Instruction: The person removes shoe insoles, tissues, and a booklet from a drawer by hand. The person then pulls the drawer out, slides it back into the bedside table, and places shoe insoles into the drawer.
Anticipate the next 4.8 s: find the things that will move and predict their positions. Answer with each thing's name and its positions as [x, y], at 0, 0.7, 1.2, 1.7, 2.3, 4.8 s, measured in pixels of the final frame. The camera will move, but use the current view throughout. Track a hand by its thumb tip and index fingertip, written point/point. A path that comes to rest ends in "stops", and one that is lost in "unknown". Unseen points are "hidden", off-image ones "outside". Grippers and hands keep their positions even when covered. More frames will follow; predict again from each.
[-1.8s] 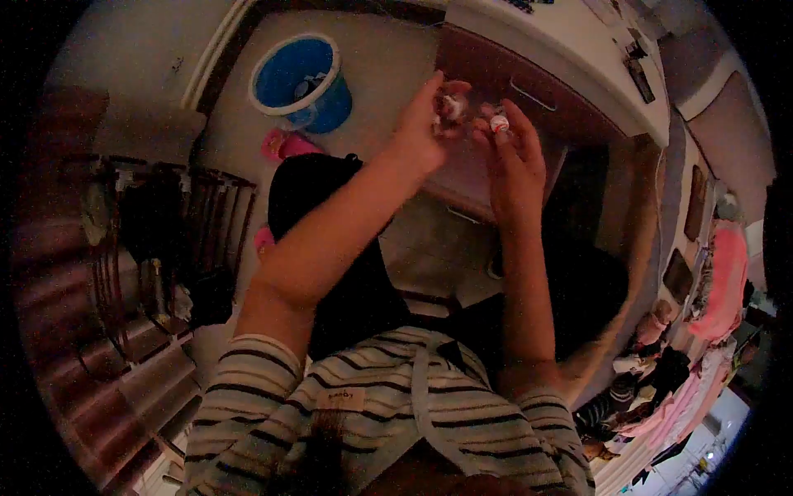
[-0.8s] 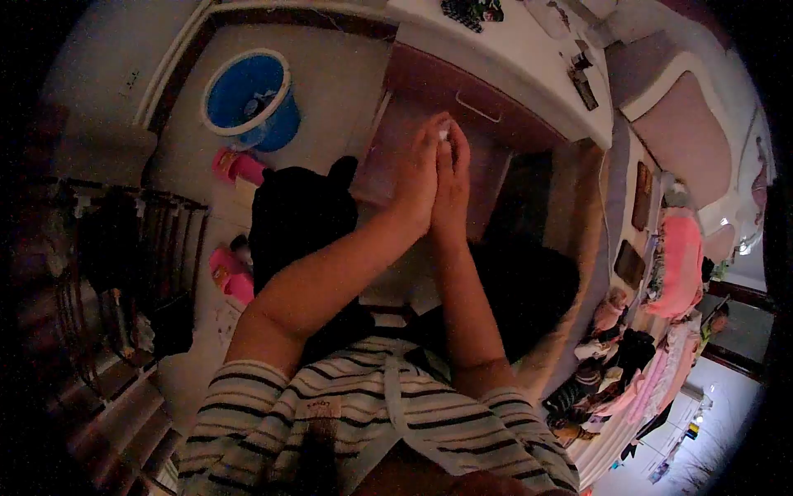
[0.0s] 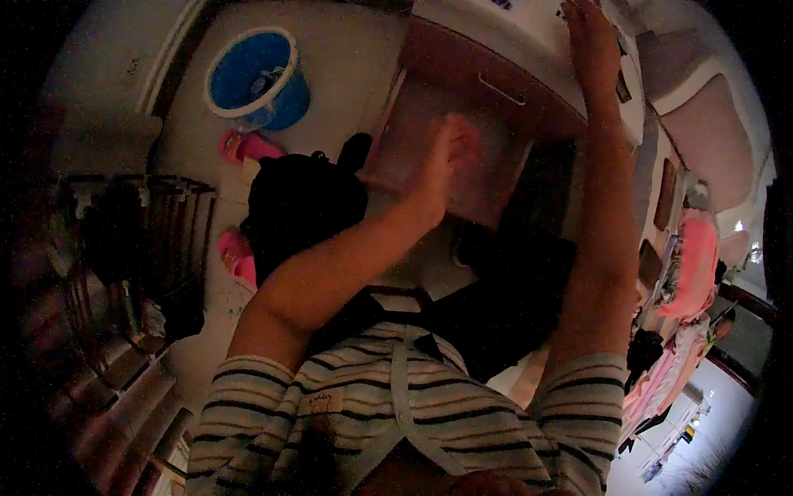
pink drawer with metal handle: [449, 151] [455, 154] [443, 157] [421, 192] [377, 221] [191, 53]
left hand: [449, 118]/[466, 121] [384, 119]/[374, 111] [375, 199]/[372, 193] [345, 202]/[366, 193] [301, 192]/[320, 179] unknown
right hand: [574, 8]/[579, 11] [433, 207]/[434, 189] [434, 204]/[432, 197] [418, 240]/[418, 220] [403, 220]/[405, 206] outside

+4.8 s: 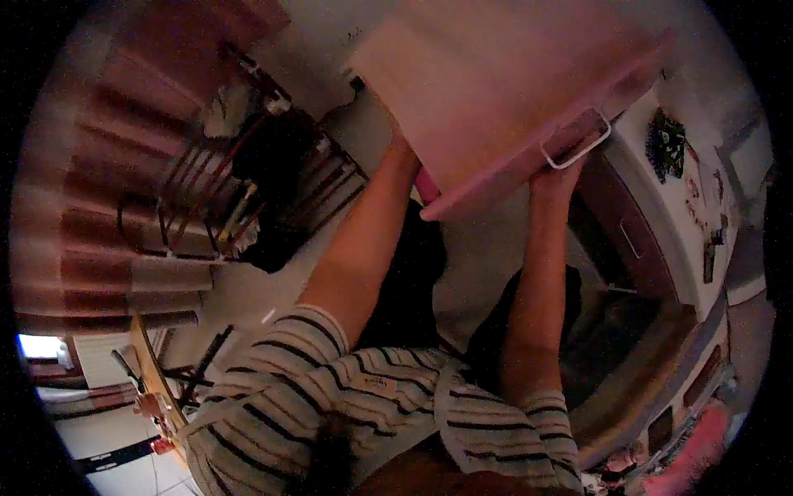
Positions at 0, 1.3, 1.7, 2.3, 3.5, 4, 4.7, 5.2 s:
pink drawer with metal handle: [502, 93] [523, 166] [508, 288] [504, 332] [440, 310] [409, 281] [435, 300] [429, 315]
grey cleaning cloth: [227, 110] [227, 110] [227, 110] [227, 110] hidden hidden [190, 164] [452, 274]
right hand: [590, 131]/[573, 109] [586, 146]/[589, 128] [546, 277]/[579, 228] [506, 318]/[530, 277] [440, 299]/[452, 278] [432, 281]/[436, 275] [479, 302]/[488, 291] [473, 282]/[459, 264]

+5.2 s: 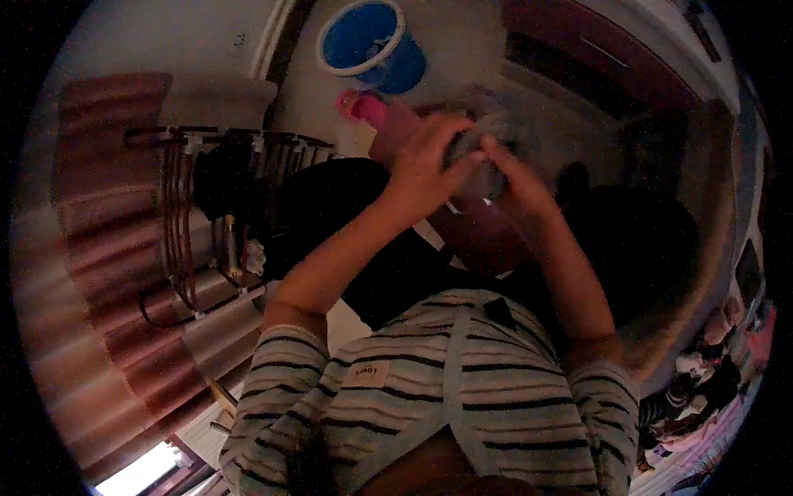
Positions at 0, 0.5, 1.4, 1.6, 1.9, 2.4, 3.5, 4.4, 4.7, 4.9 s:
pink drawer with metal handle: [468, 198] [458, 170] [452, 164] [450, 164] [455, 167] [461, 171] [458, 165] [461, 167] [464, 159] [447, 158]
grey cleaning cloth: [481, 149] [456, 148] [428, 148] [475, 141] [473, 139] [524, 215] [468, 176] [461, 108] [498, 113] [544, 182]
left hand: [466, 155]/[451, 118] [454, 197]/[458, 167] [463, 205]/[461, 184] [461, 204]/[463, 183] [473, 203]/[473, 187] [475, 206]/[476, 188] [469, 199]/[481, 171] [475, 199]/[485, 180] [476, 193]/[484, 175] [462, 189]/[470, 172]
right hand: [504, 125]/[480, 120] [450, 173]/[451, 162] [435, 128]/[431, 130] [457, 116]/[456, 121] [460, 117]/[458, 115] [510, 186]/[509, 181] [476, 184]/[474, 177] [464, 102]/[464, 91] [500, 103]/[504, 98] [518, 129]/[521, 123]

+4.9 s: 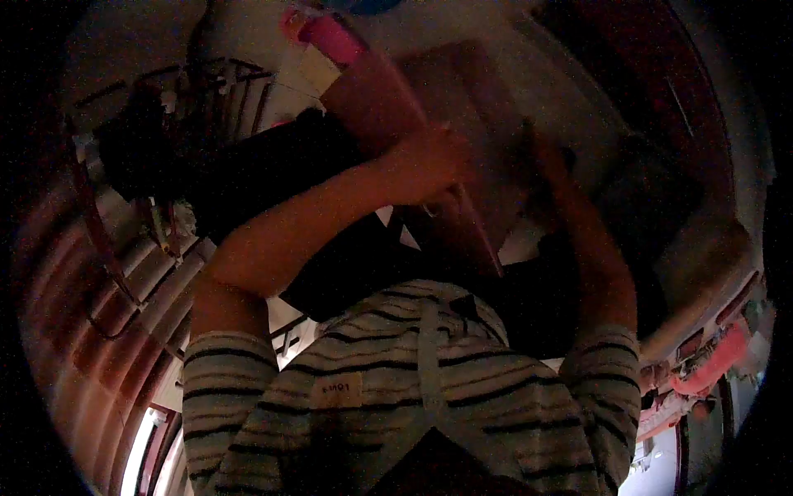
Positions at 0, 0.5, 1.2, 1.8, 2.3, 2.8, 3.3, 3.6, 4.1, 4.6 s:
pink drawer with metal handle: [434, 143] [442, 145] [429, 183] [445, 175] [450, 165] [449, 164] [453, 181] [471, 193] [455, 196] [455, 196]
grey cleaning cloth: [525, 161] [521, 119] [501, 194] hidden hidden [473, 139] [537, 203] [623, 289] [549, 189] [565, 183]
left hand: [447, 201]/[462, 179] [442, 194]/[461, 175] [445, 204]/[457, 178] [447, 212]/[467, 183] [449, 214]/[469, 185] [451, 203]/[477, 181] [446, 211]/[450, 180] [447, 204]/[450, 171] [496, 236]/[497, 177] [537, 211]/[535, 155]
right hand: [523, 111]/[528, 101] [521, 122]/[528, 111] [508, 185]/[509, 178] [485, 165]/[486, 154] [464, 139]/[466, 127] [465, 147]/[467, 132] [546, 203]/[539, 186] [641, 291]/[644, 261] [586, 199]/[566, 176] [603, 206]/[584, 176]

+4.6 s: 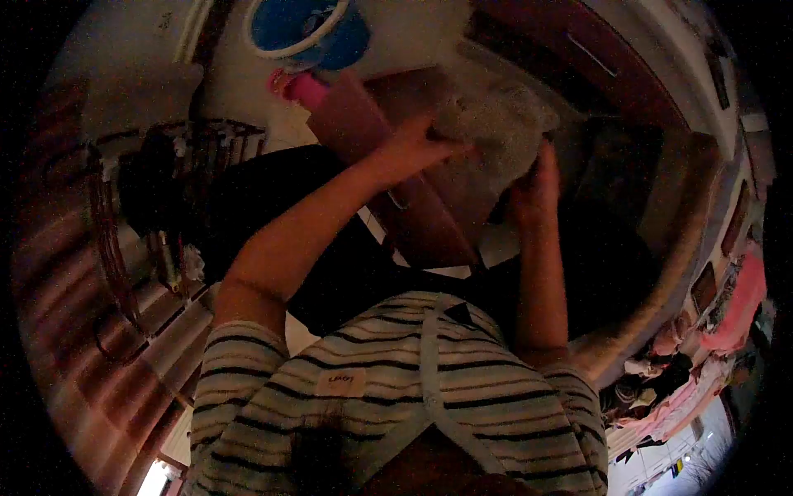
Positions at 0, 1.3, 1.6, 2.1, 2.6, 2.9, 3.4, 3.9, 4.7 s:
pink drawer with metal handle: [406, 164] [419, 137] [419, 132] [414, 135] [421, 134] stops
grey cleaning cloth: [496, 124] [562, 140] [548, 111] [496, 76] [497, 71] [472, 66] [531, 105] [530, 102] [499, 82]
left hand: [474, 148]/[463, 112] [425, 180]/[436, 165] [423, 182]/[435, 174] [423, 188]/[428, 185] [423, 190]/[425, 189] [422, 189]/[422, 187] [423, 187]/[425, 186] [421, 186]/[421, 184] [425, 183]/[428, 180]
right hand: [538, 129]/[517, 119] [568, 144]/[580, 134] [548, 127]/[562, 114] [513, 106]/[529, 92] [488, 73]/[506, 60] [471, 56]/[492, 46] [534, 95]/[546, 87] [532, 95]/[543, 88] [493, 70]/[506, 56]

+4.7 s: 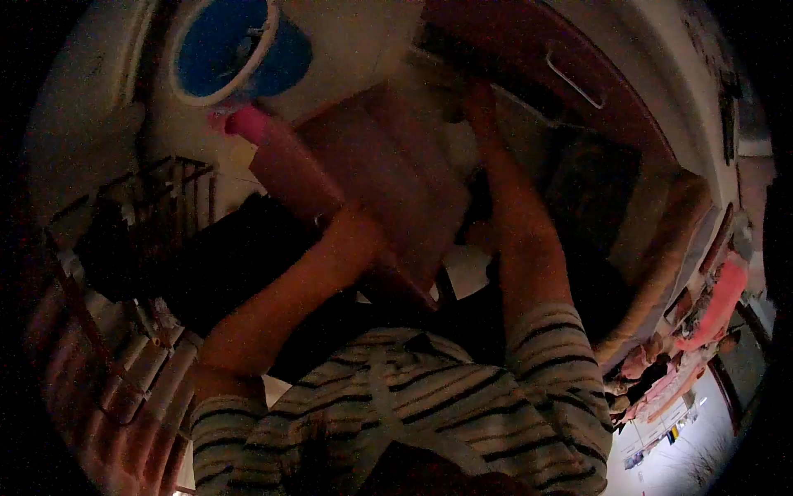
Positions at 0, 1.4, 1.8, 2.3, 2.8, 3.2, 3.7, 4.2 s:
pink drawer with metal handle: [368, 184] [357, 198] [380, 165] [303, 282] [341, 232] [370, 184] [382, 195] [381, 178]
grey cleaning cloth: [452, 99] [408, 224] [415, 245] [344, 270] [86, 344] [69, 295] [64, 288] [68, 321]
left hand: [373, 236]/[377, 230] [369, 221]/[374, 207] [377, 193]/[382, 184] [355, 301]/[289, 249] [70, 354]/[63, 340] [62, 287]/[60, 308] [62, 266]/[54, 270] [70, 308]/[56, 312]
right hand: [446, 87]/[461, 67] [445, 223]/[436, 203] [446, 240]/[439, 206] [379, 246]/[373, 213] [378, 233]/[381, 201] [436, 252]/[438, 237] [444, 254]/[443, 243] [413, 229]/[408, 221]

